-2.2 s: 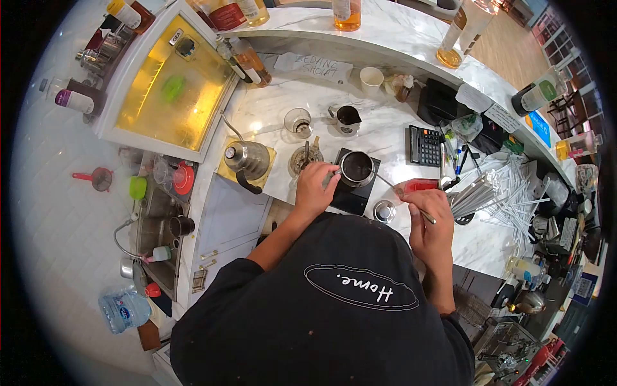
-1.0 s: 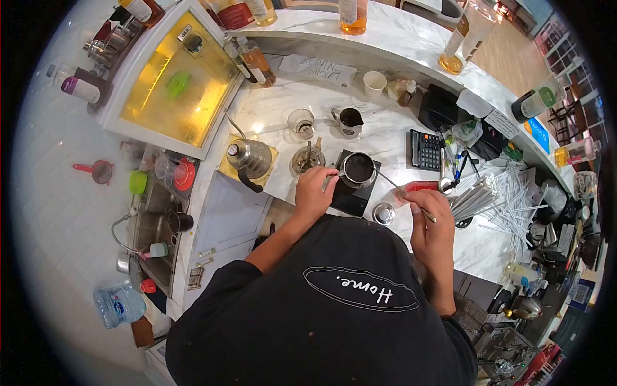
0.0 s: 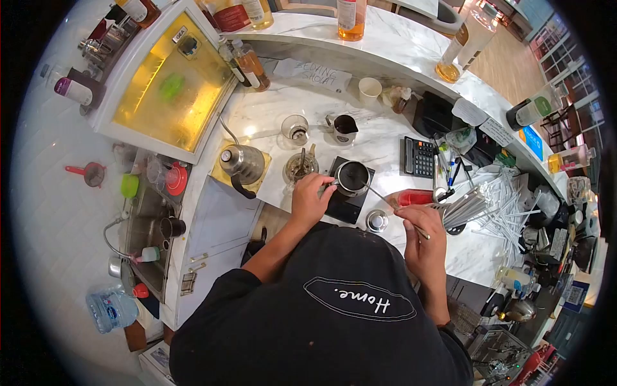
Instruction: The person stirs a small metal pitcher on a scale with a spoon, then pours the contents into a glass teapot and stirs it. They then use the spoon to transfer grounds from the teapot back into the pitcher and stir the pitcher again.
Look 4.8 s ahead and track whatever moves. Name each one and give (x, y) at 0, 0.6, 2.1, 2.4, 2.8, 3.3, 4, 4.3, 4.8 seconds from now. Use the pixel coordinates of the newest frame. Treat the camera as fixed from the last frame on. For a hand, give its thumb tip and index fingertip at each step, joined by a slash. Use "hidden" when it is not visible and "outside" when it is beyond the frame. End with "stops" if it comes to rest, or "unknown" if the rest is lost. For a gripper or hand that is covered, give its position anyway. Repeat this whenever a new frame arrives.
long metal bar spoon: (389, 204) (391, 193) (383, 198) (387, 201) (387, 200) (385, 197) (386, 203) (383, 201) (363, 198)
right hand: (405, 219)/(402, 211) (407, 213)/(406, 206) (401, 215)/(396, 207) (402, 215)/(399, 208) (401, 214)/(399, 206) (397, 209)/(393, 201) (391, 217)/(391, 207) (393, 216)/(393, 208) (370, 217)/(367, 205)

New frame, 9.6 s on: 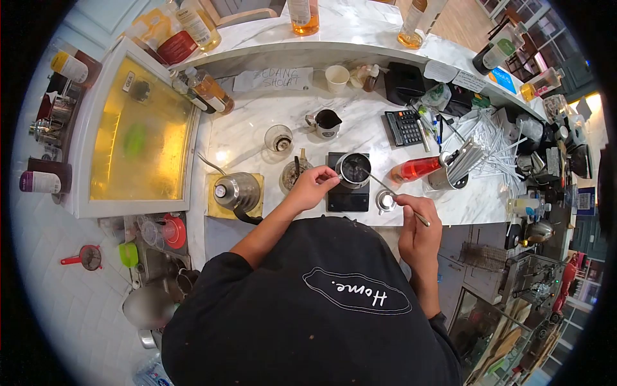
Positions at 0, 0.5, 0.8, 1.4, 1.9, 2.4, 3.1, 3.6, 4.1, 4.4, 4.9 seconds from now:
long metal bar spoon: (391, 192) (395, 195) (396, 188) (394, 189) (394, 199) (391, 200) (391, 199) (394, 192) (397, 185) (400, 185) (415, 188)
right hand: (402, 207)/(398, 199) (410, 210)/(408, 201) (412, 204)/(410, 197) (411, 203)/(406, 195) (408, 217)/(405, 207) (406, 221)/(403, 212) (410, 218)/(408, 210) (412, 209)/(409, 201) (417, 201)/(415, 193) (424, 198)/(416, 193) (446, 198)/(435, 196)

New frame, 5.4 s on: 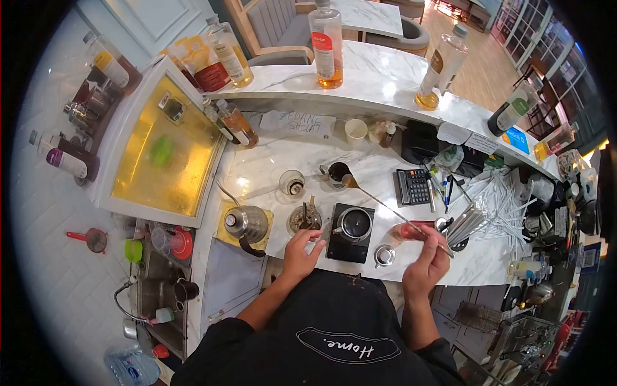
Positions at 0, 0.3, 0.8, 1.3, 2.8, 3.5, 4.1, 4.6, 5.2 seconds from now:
long metal bar spoon: (397, 214) (374, 184) (364, 179) stops
round glass teapot: (305, 220) (305, 220) (305, 220) (305, 220) (287, 223) (260, 232) (247, 207) (264, 192) (272, 199)
short metal spoon: (306, 215) (306, 215) (306, 215) (306, 215) (290, 219) (250, 252) (227, 250) (239, 235) (259, 230)
left hand: (323, 240)/(320, 231) (302, 238)/(298, 231) (298, 239)/(287, 231) (298, 235)/(294, 236) (279, 242)/(277, 247) (257, 260)/(250, 259) (246, 242)/(240, 242) (260, 231)/(252, 227) (266, 237)/(262, 230)
right hand: (431, 235)/(422, 224) (398, 188)/(390, 184) (380, 179)/(376, 177) (384, 205)/(385, 195) (314, 255)/(321, 234) (276, 266)/(256, 255) (265, 273)/(236, 260) (273, 265)/(247, 252) (293, 254)/(273, 244)

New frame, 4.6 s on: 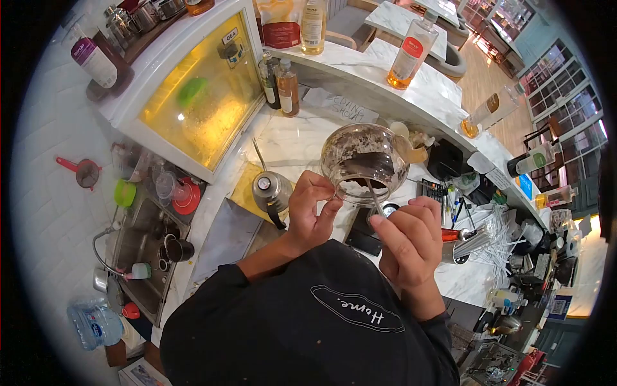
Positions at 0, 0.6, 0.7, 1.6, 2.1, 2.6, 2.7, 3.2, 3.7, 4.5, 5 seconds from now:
round glass teapot: (364, 162) (367, 172) (368, 173) (373, 174) (367, 176) (363, 179) (364, 178) (373, 183) (364, 194) (368, 202) (369, 204)
short metal spoon: (374, 197) (381, 201) (381, 200) (384, 207) (392, 208) (410, 227) (405, 225) (403, 222) (367, 220) (371, 229) (376, 229)
left hand: (343, 200)/(331, 195) (346, 207)/(339, 200) (349, 208)/(341, 199) (352, 204)/(343, 200) (350, 203)/(341, 205) (348, 199)/(341, 204) (348, 197)/(342, 203) (350, 207)/(344, 208) (341, 220)/(332, 216) (346, 226)/(336, 222) (350, 230)/(340, 223)
right hand: (377, 235)/(372, 216) (390, 228)/(393, 213) (391, 225)/(394, 212) (396, 217)/(392, 207) (414, 218)/(407, 209) (423, 240)/(421, 233) (410, 238)/(412, 230) (414, 247)/(418, 238) (371, 241)/(375, 229) (374, 251)/(380, 239) (378, 250)/(384, 238)

